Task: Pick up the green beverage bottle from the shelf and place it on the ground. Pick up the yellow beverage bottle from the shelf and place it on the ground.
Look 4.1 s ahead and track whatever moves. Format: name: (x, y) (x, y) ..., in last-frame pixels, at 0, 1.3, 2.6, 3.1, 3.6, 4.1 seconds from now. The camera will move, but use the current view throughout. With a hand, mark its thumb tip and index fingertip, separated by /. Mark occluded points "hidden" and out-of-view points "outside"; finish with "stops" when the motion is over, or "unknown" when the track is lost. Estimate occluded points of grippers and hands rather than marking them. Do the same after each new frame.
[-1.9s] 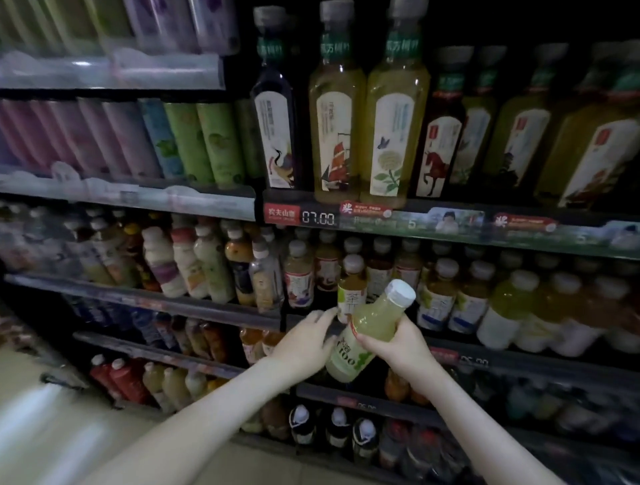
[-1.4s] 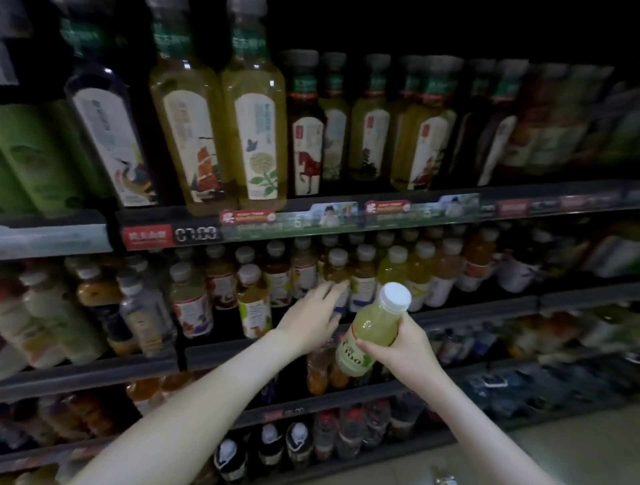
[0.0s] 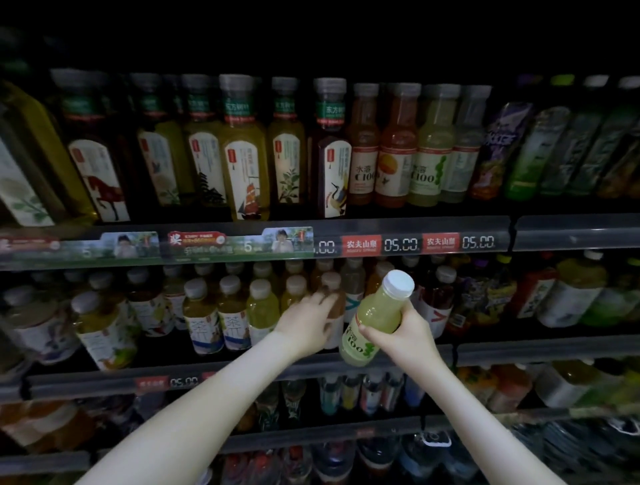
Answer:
pale green C100 drink bottle: (375, 320) (432, 157) (439, 156) stops
left hand: (331, 318)/(336, 284) (353, 191)/(355, 132) (494, 235)/(505, 194) outside outside outside
right hand: (360, 327)/(376, 303) (414, 170)/(442, 129) (576, 191)/(603, 137) outside outside outside

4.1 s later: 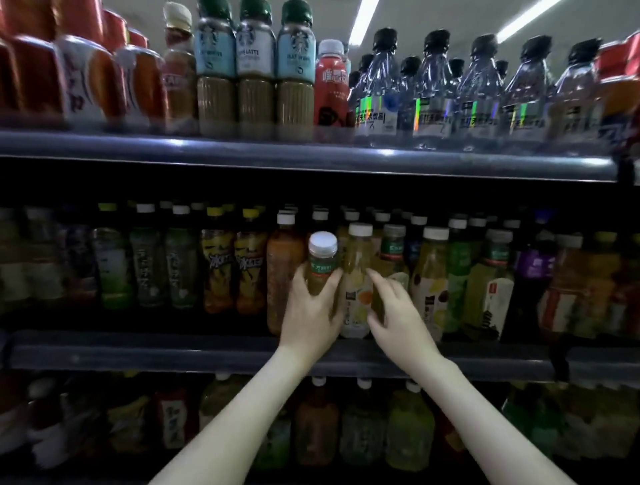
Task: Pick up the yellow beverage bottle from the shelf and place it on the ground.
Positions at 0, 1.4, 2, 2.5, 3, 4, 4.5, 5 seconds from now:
yellow tea bottle with flower and butterfly label: (320, 280) (290, 334) outside hidden hidden outside outside outside
yellow tea bottle with leafy branch label: (390, 272) (404, 299) outside hidden outside outside outside outside
left hand: (342, 310)/(340, 269) (320, 354)/(294, 306) outside unknown
right hand: (365, 308)/(366, 263) (389, 314)/(383, 290) outside unknown

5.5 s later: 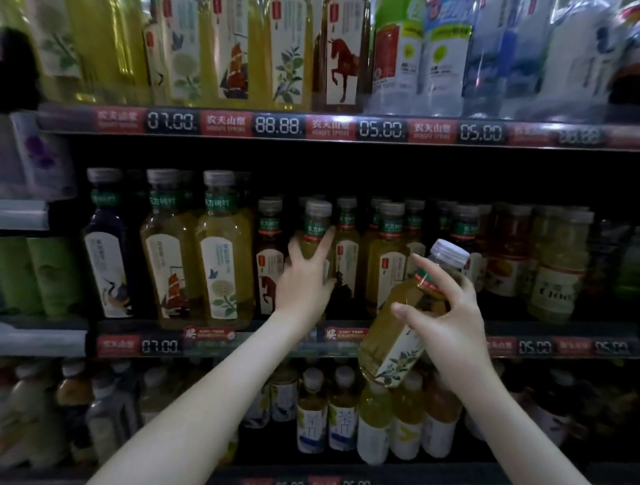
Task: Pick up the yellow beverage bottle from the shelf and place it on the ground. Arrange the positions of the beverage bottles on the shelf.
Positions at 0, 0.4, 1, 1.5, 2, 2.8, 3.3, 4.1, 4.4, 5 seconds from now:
yellow tea bottle with leafy branch label: (408, 318) (374, 268) (349, 263) (344, 260) stops
left hand: (335, 274)/(331, 221) (334, 280)/(320, 225) (323, 296)/(310, 236) (322, 283)/(312, 232) (442, 354)/(438, 317) outside outside outside outside outside
right hand: (396, 304)/(413, 255) (353, 265)/(366, 226) (328, 295)/(336, 226) (335, 296)/(348, 235) (468, 346)/(470, 318) outside outside outside outside outside

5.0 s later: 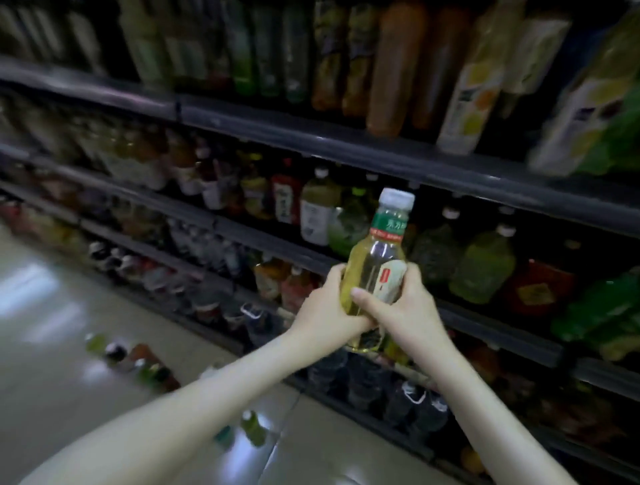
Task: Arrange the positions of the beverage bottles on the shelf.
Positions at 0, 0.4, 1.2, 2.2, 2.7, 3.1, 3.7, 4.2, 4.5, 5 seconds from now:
yellow tea bottle with leafy branch label: (42, 22) (42, 22) (42, 22) (52, 26) (13, 31) outside (60, 24) (15, 11) (22, 9) (30, 12)
yellow tea bottle with pagoda label: (375, 272) (96, 286) outside outside outside outside (14, 23) outside outside outside
left hand: (381, 316)/(361, 266) (80, 312)/(100, 286) outside outside outside outside (1, 35)/(20, 22) outside outside outside
right hand: (351, 291)/(381, 268) (64, 286)/(90, 277) outside (23, 7)/outside outside outside (42, 22)/outside outside outside outside

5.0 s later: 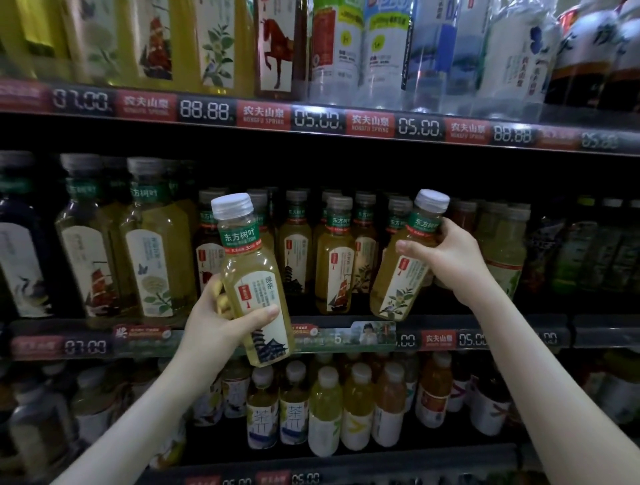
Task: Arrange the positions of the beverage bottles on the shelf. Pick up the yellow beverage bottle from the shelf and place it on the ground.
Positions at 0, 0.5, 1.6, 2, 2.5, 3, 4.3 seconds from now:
yellow tea bottle with leafy branch label: (405, 260) (381, 258) (367, 254) (367, 254) (367, 254) (367, 254) hidden
yellow tea bottle with pagoda label: (254, 285) (246, 293) (243, 286) (278, 272) (293, 256) (294, 254) hidden
left hand: (276, 313)/(255, 278) (268, 322)/(246, 283) (260, 312)/(238, 279) (294, 301)/(282, 255) (295, 278)/(279, 222) (304, 297)/(299, 238) outside
right hand: (399, 243)/(413, 225) (372, 241)/(386, 222) (305, 264)/(314, 223) (262, 280)/(269, 241) (278, 253)/(289, 218) (388, 250)/(427, 233) outside

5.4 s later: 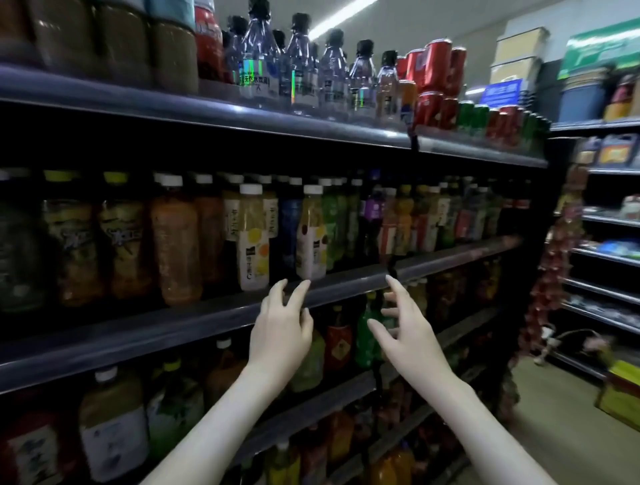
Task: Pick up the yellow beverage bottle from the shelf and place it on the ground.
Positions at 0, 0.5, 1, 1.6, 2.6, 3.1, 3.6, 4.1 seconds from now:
yellow juice bottle with orange and lemon label: (252, 238) (252, 230) (301, 220) (430, 308) (414, 330) (440, 309) (434, 311) (426, 308)
yellow juice bottle with passion fruit label: (312, 233) (311, 233) (365, 221) (476, 315) (402, 313) (420, 305) stops
left hand: (306, 306)/(306, 275) (272, 257)/(233, 226) (313, 250)/(293, 233) (446, 326)/(424, 304) (428, 342)/(412, 335) (448, 327)/(430, 318) (418, 322)/(400, 308) (430, 314)/(414, 296)
right hand: (367, 315)/(386, 269) (304, 251)/(320, 234) (351, 243)/(367, 232) (465, 328)/(462, 320) (400, 327)/(406, 319) (447, 324)/(434, 308) (435, 321)/(425, 308) (431, 311)/(427, 309)

